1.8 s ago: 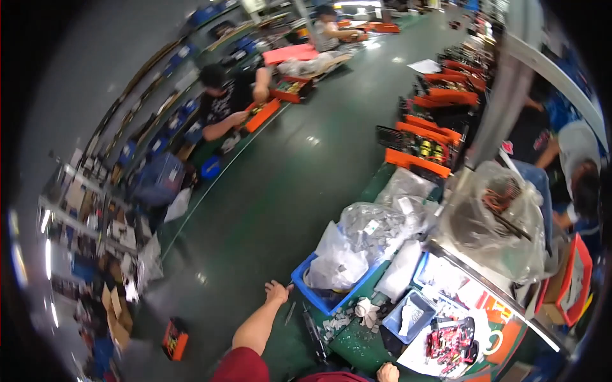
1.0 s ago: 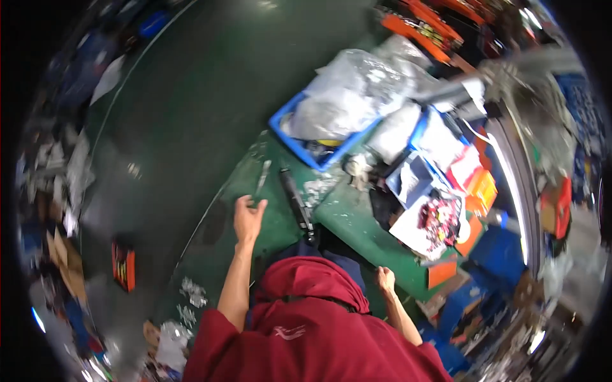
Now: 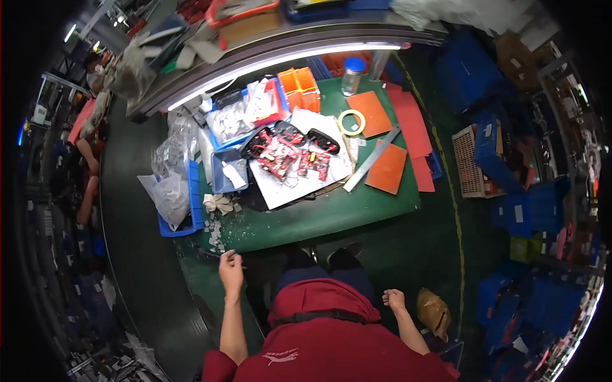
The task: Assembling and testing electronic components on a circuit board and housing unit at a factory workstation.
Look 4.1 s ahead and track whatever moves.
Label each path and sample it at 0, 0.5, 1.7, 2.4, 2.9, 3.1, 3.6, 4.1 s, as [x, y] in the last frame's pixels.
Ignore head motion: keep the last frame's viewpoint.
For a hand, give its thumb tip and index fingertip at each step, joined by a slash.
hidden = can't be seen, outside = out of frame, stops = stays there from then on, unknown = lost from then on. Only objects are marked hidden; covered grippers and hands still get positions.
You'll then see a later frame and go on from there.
red circuit board with black end cap: [273, 153] [273, 153] [265, 154] [301, 147] hidden hidden hidden hidden
left hand: [236, 257]/[232, 252] [334, 215]/[325, 215] [224, 166]/[218, 158] [268, 148]/[261, 142] [365, 162]/[356, 136] [410, 163]/[407, 157] [500, 196]/[497, 194] [524, 220]/[520, 220]
right hand: [386, 290]/[381, 293] [401, 318]/[399, 315] [437, 264]/[432, 262] [442, 295]/[439, 291] [425, 312]/[422, 312] [423, 307]/[421, 306] [485, 296]/[484, 293] [560, 233]/[563, 230]

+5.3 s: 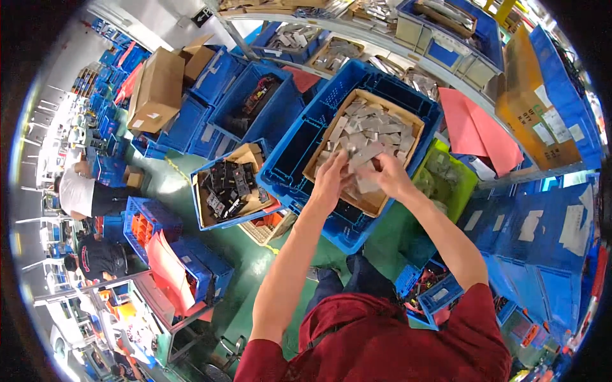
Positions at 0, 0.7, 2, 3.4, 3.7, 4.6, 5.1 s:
red circuit board with black end cap: hidden hidden hidden [132, 338] [132, 343] outside outside
bunch of flat metal plates: [363, 160] [328, 182] outside outside outside outside outside
left hand: [340, 153]/[347, 152] [304, 193]/[308, 186] outside outside outside outside outside
right hand: [355, 170]/[356, 160] [326, 200]/[323, 182] outside [128, 330]/[126, 332] [122, 338]/[121, 339] outside outside

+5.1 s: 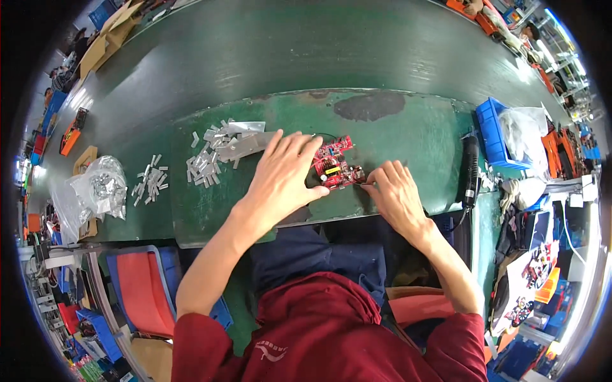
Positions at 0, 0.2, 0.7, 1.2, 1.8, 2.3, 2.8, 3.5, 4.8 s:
red circuit board with black end cap: [331, 166] [328, 170] [320, 173] [315, 172] [330, 170] [310, 166] [329, 161] stops
flat metal heat sink plate: hidden hidden hidden hidden hidden [244, 147] [332, 177] [347, 211] [347, 216]
left hand: [324, 189]/[315, 136] [314, 195]/[311, 143] [306, 189]/[322, 142] [302, 197]/[317, 149] [311, 186]/[324, 146] [237, 140]/[239, 127] [319, 161]/[329, 156] [333, 189]/[344, 177] [329, 223]/[337, 202]
right hand: [367, 191]/[374, 180] [365, 188]/[366, 181] [362, 161]/[364, 147] [329, 200]/[325, 195] [349, 196]/[330, 190] [344, 201]/[340, 186] [352, 182]/[349, 160] [366, 207]/[357, 188] [361, 216]/[343, 206]

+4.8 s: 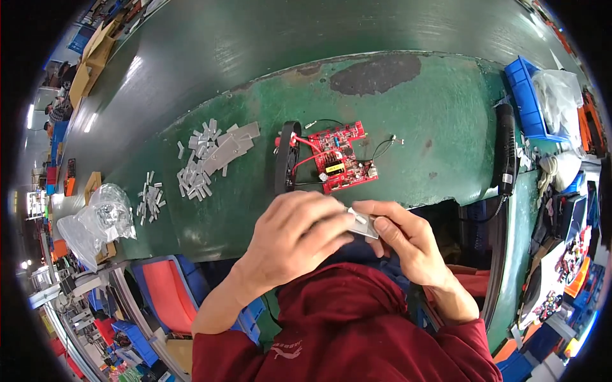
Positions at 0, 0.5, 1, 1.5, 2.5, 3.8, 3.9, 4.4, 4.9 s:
red circuit board with black end cap: [327, 159] [327, 159] [326, 154] [333, 172] [333, 175] [331, 174] [333, 175] [334, 173] [380, 71]
black electric screwdriver: [506, 148] [506, 148] [506, 148] [506, 141] [395, 260] [367, 273] [368, 274] [377, 271] [450, 217]
flat metal heat sink plate: [360, 223] [346, 215] [347, 192] [351, 206] [341, 207] [349, 208] [351, 208] [356, 203] [399, 96]
left hand: [338, 231]/[343, 210] [328, 227]/[336, 219] [329, 201]/[334, 187] [334, 214]/[342, 203] [326, 211]/[337, 200] [332, 213]/[339, 202] [332, 214]/[339, 203] [338, 212]/[341, 204] [382, 128]/[394, 100]
right hand: [377, 221]/[355, 208] [361, 222]/[358, 203] [370, 201]/[371, 177] [500, 159]/[517, 148] [381, 293]/[392, 283] [381, 293]/[369, 281] [376, 295]/[371, 293] [396, 267]/[353, 282] [440, 245]/[445, 222]

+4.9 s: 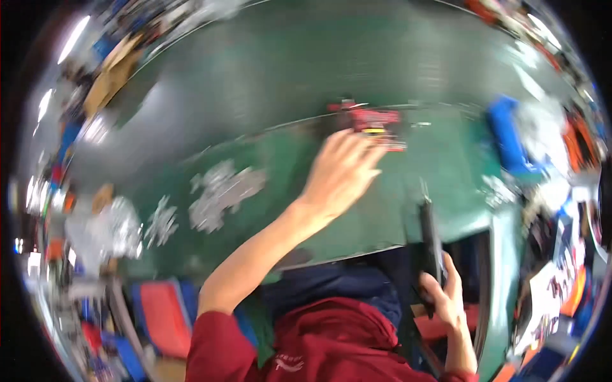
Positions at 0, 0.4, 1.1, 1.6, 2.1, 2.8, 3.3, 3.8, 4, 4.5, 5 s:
red circuit board with black end cap: hidden [573, 272] [555, 271] [576, 251] [348, 212] [329, 219] [341, 219] [330, 222] [320, 226] [335, 223] [331, 221]
black electric screwdriver: [432, 248] [451, 183] stops
flat metal heat sink plate: [384, 147] [369, 144] stops
left hand: [370, 175]/[379, 152] [350, 178]/[362, 164] [346, 182]/[354, 174] [350, 186]/[357, 179] [295, 215]/[296, 196] [311, 204]/[315, 189] [316, 245]/[324, 193] [323, 240]/[329, 193] [321, 239]/[325, 194] [315, 242]/[311, 202] [332, 245]/[322, 190]
right hand: [423, 273]/[429, 254] [515, 244]/[522, 234] [560, 277]/[561, 281] [589, 251]/[586, 242] [330, 185]/[324, 163] [328, 247]/[325, 241] [457, 150]/[454, 135] [465, 135]/[465, 127] [352, 132]/[350, 119] [217, 192]/[214, 183] [383, 238]/[389, 224]

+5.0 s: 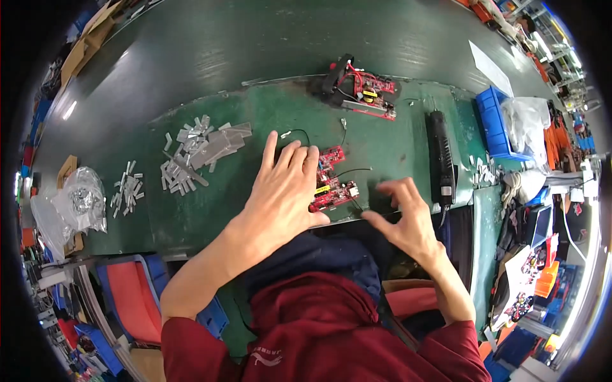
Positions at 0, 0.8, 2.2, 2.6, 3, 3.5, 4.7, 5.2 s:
red circuit board with black end cap: [327, 181] [323, 178] [335, 163] [335, 163] [335, 163] [332, 151] [348, 182] [347, 182]
black electric screwdriver: [442, 159] [442, 159] [442, 159] [442, 159] [442, 159] [442, 159] [411, 238] [344, 279]
flat metal heat sink plate: hidden hidden [312, 182] [328, 215] [335, 236] [331, 217] [322, 213] [324, 215]
left hand: [318, 211]/[312, 149] [325, 196]/[314, 137] [297, 182]/[299, 162] [313, 230]/[327, 224] [320, 248]/[333, 237] [313, 225]/[318, 215] [306, 218]/[317, 207] [307, 220]/[317, 208]
right hand: [373, 207]/[381, 192] [363, 160]/[364, 151] [341, 207]/[329, 183] [354, 221]/[332, 207] [353, 231]/[333, 227] [340, 226]/[341, 210] [390, 275]/[400, 258] [355, 307]/[354, 287]

